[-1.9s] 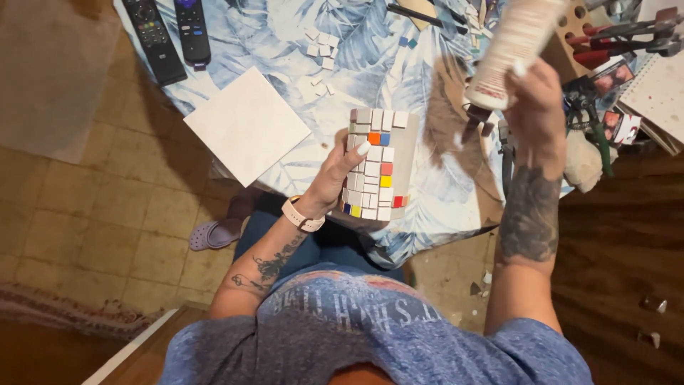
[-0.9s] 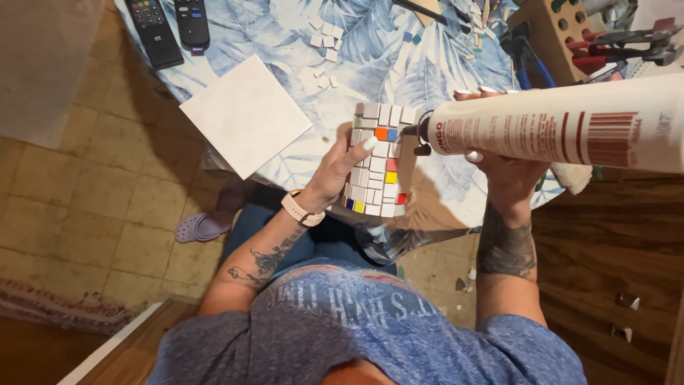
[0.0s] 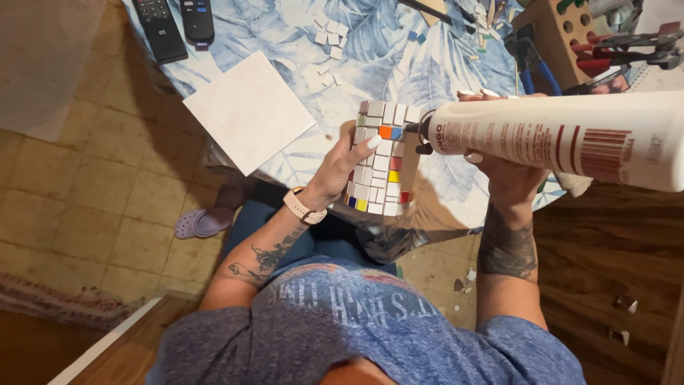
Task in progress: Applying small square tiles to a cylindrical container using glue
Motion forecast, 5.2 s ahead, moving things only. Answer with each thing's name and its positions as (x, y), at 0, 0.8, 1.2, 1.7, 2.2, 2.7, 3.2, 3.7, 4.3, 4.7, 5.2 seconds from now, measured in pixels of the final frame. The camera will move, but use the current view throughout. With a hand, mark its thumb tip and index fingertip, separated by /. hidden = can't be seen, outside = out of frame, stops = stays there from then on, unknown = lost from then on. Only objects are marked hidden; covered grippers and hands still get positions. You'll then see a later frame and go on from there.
white glue bottle: (554, 136) (546, 144) (552, 141) (524, 57) (461, 67) (487, 46) stops
small white tile: (323, 71) (323, 71) (323, 71) (323, 71) (323, 71) hidden hidden hidden (364, 37) (434, 128) (414, 128)
left hand: (369, 139)/(375, 124) (372, 142)/(370, 125) (373, 141)/(371, 127) (375, 140)/(373, 125) (376, 136)/(376, 119) (383, 134)/(386, 119) (377, 133)/(383, 120) (383, 134)/(387, 117) (378, 139)/(383, 121) stops
right hand: (511, 148)/(527, 100) (524, 158)/(511, 117) (540, 152)/(518, 112) (514, 77)/(491, 67) (426, 52)/(439, 15) (327, 68)/(323, 56) (326, 68)/(325, 57) (336, 61)/(323, 58) (371, 34)/(364, 32) (426, 137)/(439, 120) (413, 133)/(423, 120)

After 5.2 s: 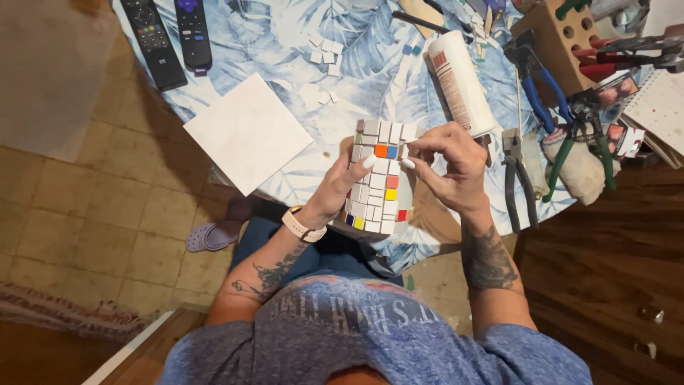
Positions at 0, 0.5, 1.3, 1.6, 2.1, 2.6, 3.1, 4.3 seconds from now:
right hand: (404, 157)/(412, 143) (415, 195)/(410, 164) (417, 206)/(406, 160) (418, 204)/(408, 160) (417, 200)/(408, 160) (416, 199)/(407, 158) stops

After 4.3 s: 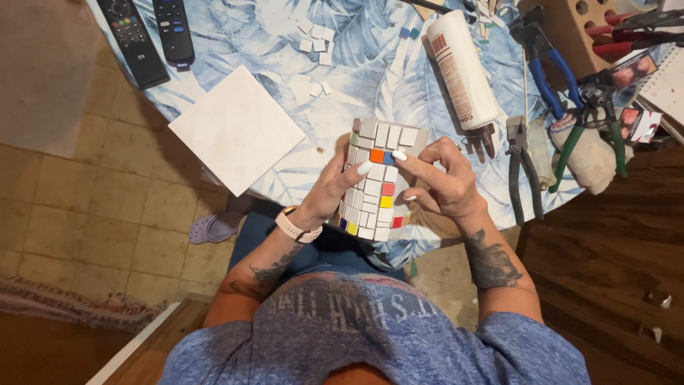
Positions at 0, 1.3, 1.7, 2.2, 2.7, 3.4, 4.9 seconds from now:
white glue bottle: (462, 72) (460, 74) (600, 63) (591, 183) (572, 194) (568, 198) (582, 137)
right hand: (406, 196)/(399, 156) (443, 101)/(479, 89) (562, 105)/(574, 52) (550, 218)/(603, 133) (520, 203)/(578, 128) (498, 207)/(562, 149) (543, 163)/(553, 109)

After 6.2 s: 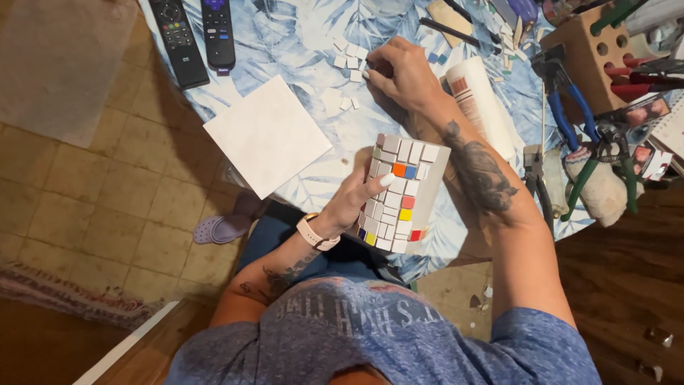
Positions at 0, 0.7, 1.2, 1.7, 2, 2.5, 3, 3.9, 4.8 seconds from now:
small white tile: (363, 65) (464, 126) (444, 178) (444, 176) (442, 174) (442, 171) (445, 172) stops
left hand: (388, 179)/(385, 155) (387, 179)/(384, 153) (385, 175)/(393, 151) (384, 176)/(395, 149) (387, 176)/(398, 149) (387, 175)/(396, 149) (387, 174)/(393, 147) (387, 174)/(398, 150) (387, 174)/(397, 152)
right hand: (369, 70)/(371, 59) (451, 124)/(464, 112) (432, 179)/(444, 171) (436, 198)/(438, 180) (437, 208)/(430, 180) (439, 206)/(430, 177) (434, 182)/(450, 162) (432, 179)/(445, 167) (433, 177)/(446, 167)

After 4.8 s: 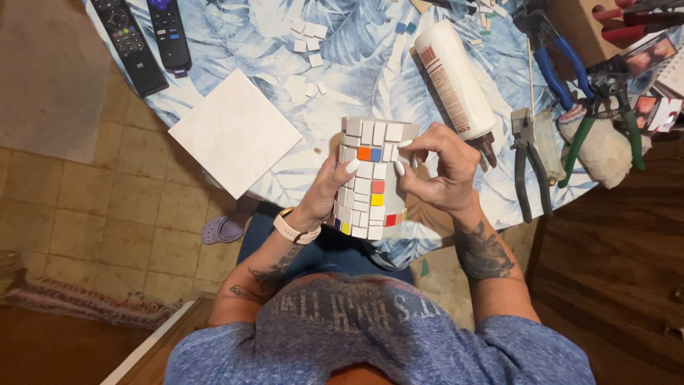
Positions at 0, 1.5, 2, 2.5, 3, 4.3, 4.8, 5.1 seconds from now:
long wooden skewer: (530, 81) (530, 81) (530, 81) (530, 81) (530, 81) (564, 81) (579, 177) (552, 160)
left hand: (352, 161)/(365, 135) (353, 161)/(364, 131) (351, 162)/(362, 133) (352, 160)/(365, 133) (352, 162)/(367, 133) (356, 166)/(359, 149) (357, 165)/(366, 144) (352, 160)/(364, 134)
right hand: (394, 159)/(407, 146) (393, 161)/(406, 147) (392, 162)/(406, 147) (400, 169)/(399, 161) (469, 142)/(471, 130) (590, 42)/(598, 36) (561, 179)/(545, 182) (536, 165)/(487, 159)

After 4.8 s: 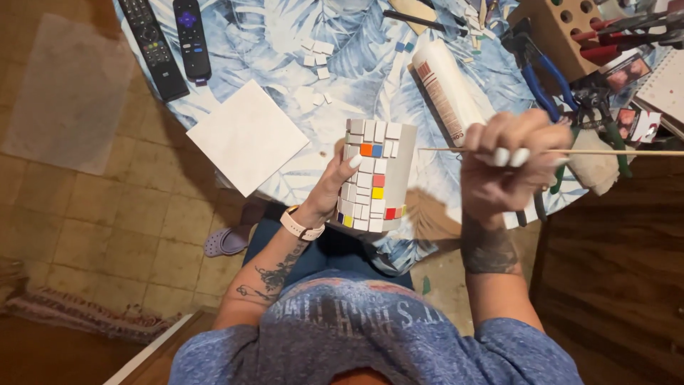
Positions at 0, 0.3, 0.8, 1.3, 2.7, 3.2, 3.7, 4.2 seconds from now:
long wooden skewer: (550, 151) (531, 143) (511, 223) (485, 224) (448, 144) (432, 130) (432, 127) (426, 124)
right hand: (537, 154)/(524, 159) (517, 149)/(475, 148) (435, 193)/(428, 171) (416, 192)/(414, 174) (443, 142)/(433, 147) (400, 160)/(407, 154) (395, 161)/(407, 151) (394, 159)/(406, 144)

